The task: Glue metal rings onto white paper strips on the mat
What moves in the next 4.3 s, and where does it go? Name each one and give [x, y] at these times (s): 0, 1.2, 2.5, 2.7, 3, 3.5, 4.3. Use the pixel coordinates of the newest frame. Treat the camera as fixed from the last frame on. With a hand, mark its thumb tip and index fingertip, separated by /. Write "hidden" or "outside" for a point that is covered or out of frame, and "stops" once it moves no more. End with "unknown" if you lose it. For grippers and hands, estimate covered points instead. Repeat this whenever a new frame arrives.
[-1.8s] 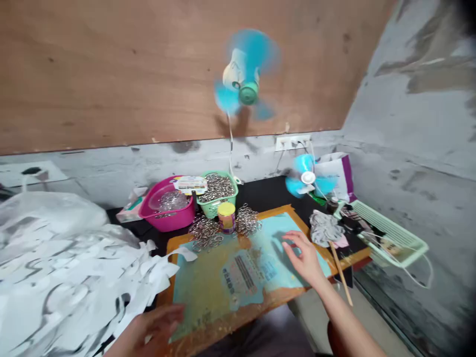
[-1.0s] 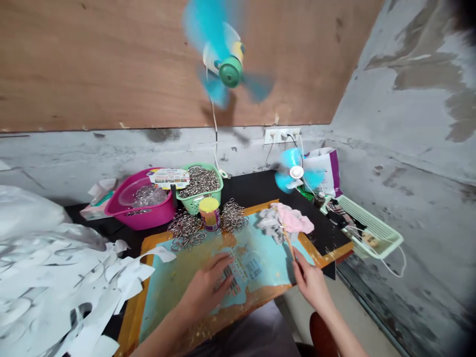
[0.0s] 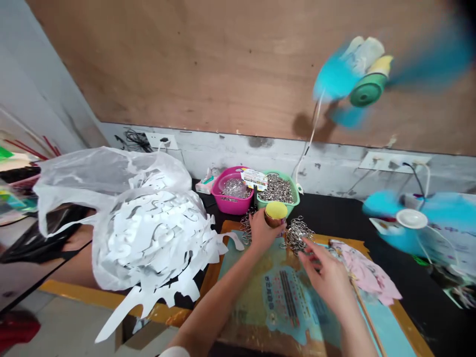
small glue can: [275, 221] [232, 215] [235, 215] [233, 217] [229, 217] [232, 218] [235, 216]
round yellow can lid: [276, 210] [234, 203] [235, 207] [234, 207] [230, 206] [235, 205] [235, 205]
left hand: [284, 225]/[272, 211] [233, 217]/[231, 210] [242, 220]/[229, 203] [241, 217]/[230, 206] [237, 217]/[225, 209] [238, 219]/[228, 212] [244, 217]/[229, 214]
right hand: [301, 253]/[300, 239] [227, 210]/[226, 200] [290, 236]/[291, 229] [273, 227]/[272, 222] [230, 209]/[232, 198] [230, 209]/[234, 195] [236, 205]/[244, 191]

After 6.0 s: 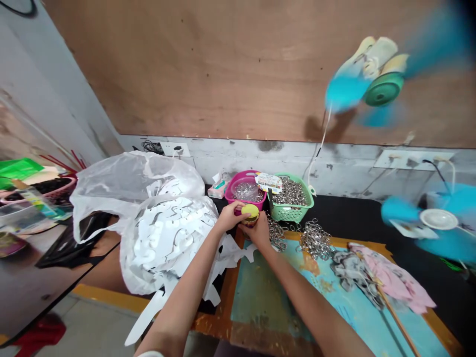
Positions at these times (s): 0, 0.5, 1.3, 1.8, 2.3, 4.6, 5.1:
round yellow can lid: [250, 210] [244, 208] [243, 204] [253, 205] [256, 210] hidden [247, 205]
left hand: [250, 215]/[245, 208] [248, 213]/[242, 206] [252, 204]/[243, 204] [257, 202]/[245, 200] [263, 213]/[251, 206] [259, 228]/[249, 212] [255, 225]/[246, 213]

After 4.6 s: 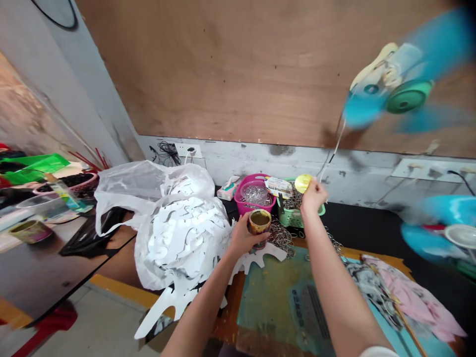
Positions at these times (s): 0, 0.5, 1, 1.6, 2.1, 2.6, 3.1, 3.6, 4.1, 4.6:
wooden-handled glue brush: [400, 312] [400, 312] [400, 312] [400, 312] outside [406, 276] [294, 207] [287, 197] [288, 203] [278, 206]
pink and grey rag: [405, 296] [405, 296] [405, 296] [385, 283] [409, 295] [408, 296] [399, 299] stops
left hand: [268, 232]/[259, 215] [263, 229]/[255, 216] [263, 230]/[253, 210] [282, 240]/[280, 223] [380, 314]/[383, 301] [369, 313]/[377, 300] [259, 277]/[266, 261] [248, 228]/[255, 213] [249, 212]/[260, 205] [250, 212]/[261, 205]

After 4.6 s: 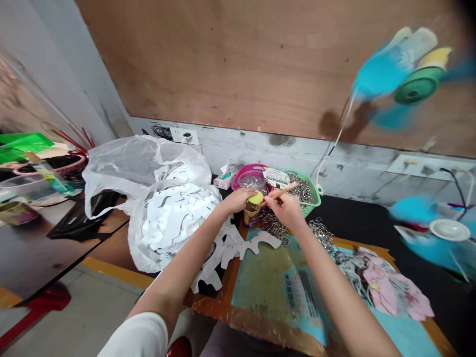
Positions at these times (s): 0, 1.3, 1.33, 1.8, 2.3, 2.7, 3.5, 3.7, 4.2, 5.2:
wooden-handled glue brush: [277, 193] [357, 205] [360, 204] [324, 220] [364, 290] [378, 301] [338, 282] [340, 285] [331, 268] [333, 270]
notched white paper strip: [260, 238] [260, 239] [261, 239] [271, 250] [288, 296] [278, 288] [275, 281] stops
left hand: [247, 201]/[259, 195] [232, 257]/[241, 250] [233, 257]/[241, 250] [255, 276]/[260, 270] [271, 291]/[280, 293] [266, 252]/[277, 253] [280, 325]/[277, 305] [278, 323]/[276, 306] stops
right hand: [268, 197]/[269, 200] [366, 205]/[360, 209] [369, 204]/[363, 208] [328, 212]/[327, 219] [373, 287]/[375, 286] [366, 296]/[367, 293] [332, 287]/[329, 289] [337, 292]/[334, 298] [338, 284]/[334, 285] [339, 286]/[330, 287]

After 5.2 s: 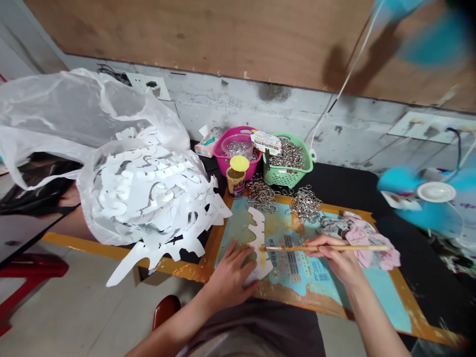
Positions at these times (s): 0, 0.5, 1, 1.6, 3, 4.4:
wooden-handled glue brush: [324, 248] [326, 257] [345, 263] [337, 263] [282, 156] [318, 231]
right hand: [321, 249]/[311, 250] [323, 254]/[314, 257] [331, 260]/[322, 260] [328, 258]/[318, 259] [270, 150]/[275, 162] [305, 223]/[308, 233]

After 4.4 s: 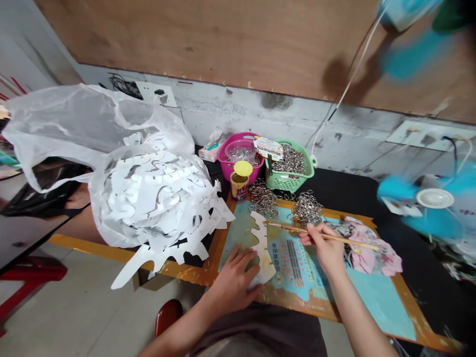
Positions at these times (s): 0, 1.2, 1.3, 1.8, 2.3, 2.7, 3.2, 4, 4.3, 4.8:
wooden-handled glue brush: [320, 235] [318, 237] [317, 241] [326, 245] [322, 252] [323, 238] [323, 245] [321, 240] [322, 241] [337, 251]
left hand: [260, 285]/[260, 272] [254, 234]/[259, 220] [252, 234]/[259, 224] [252, 234]/[257, 231] [253, 239]/[258, 232] [254, 251]/[260, 233] stops
right hand: [307, 228]/[310, 237] [300, 231]/[307, 242] [298, 233]/[306, 245] [301, 237]/[311, 251] [301, 246]/[311, 259] [305, 232]/[313, 245] [304, 236]/[314, 249] [306, 236]/[314, 247] [305, 237]/[314, 249] [321, 247]/[328, 260]

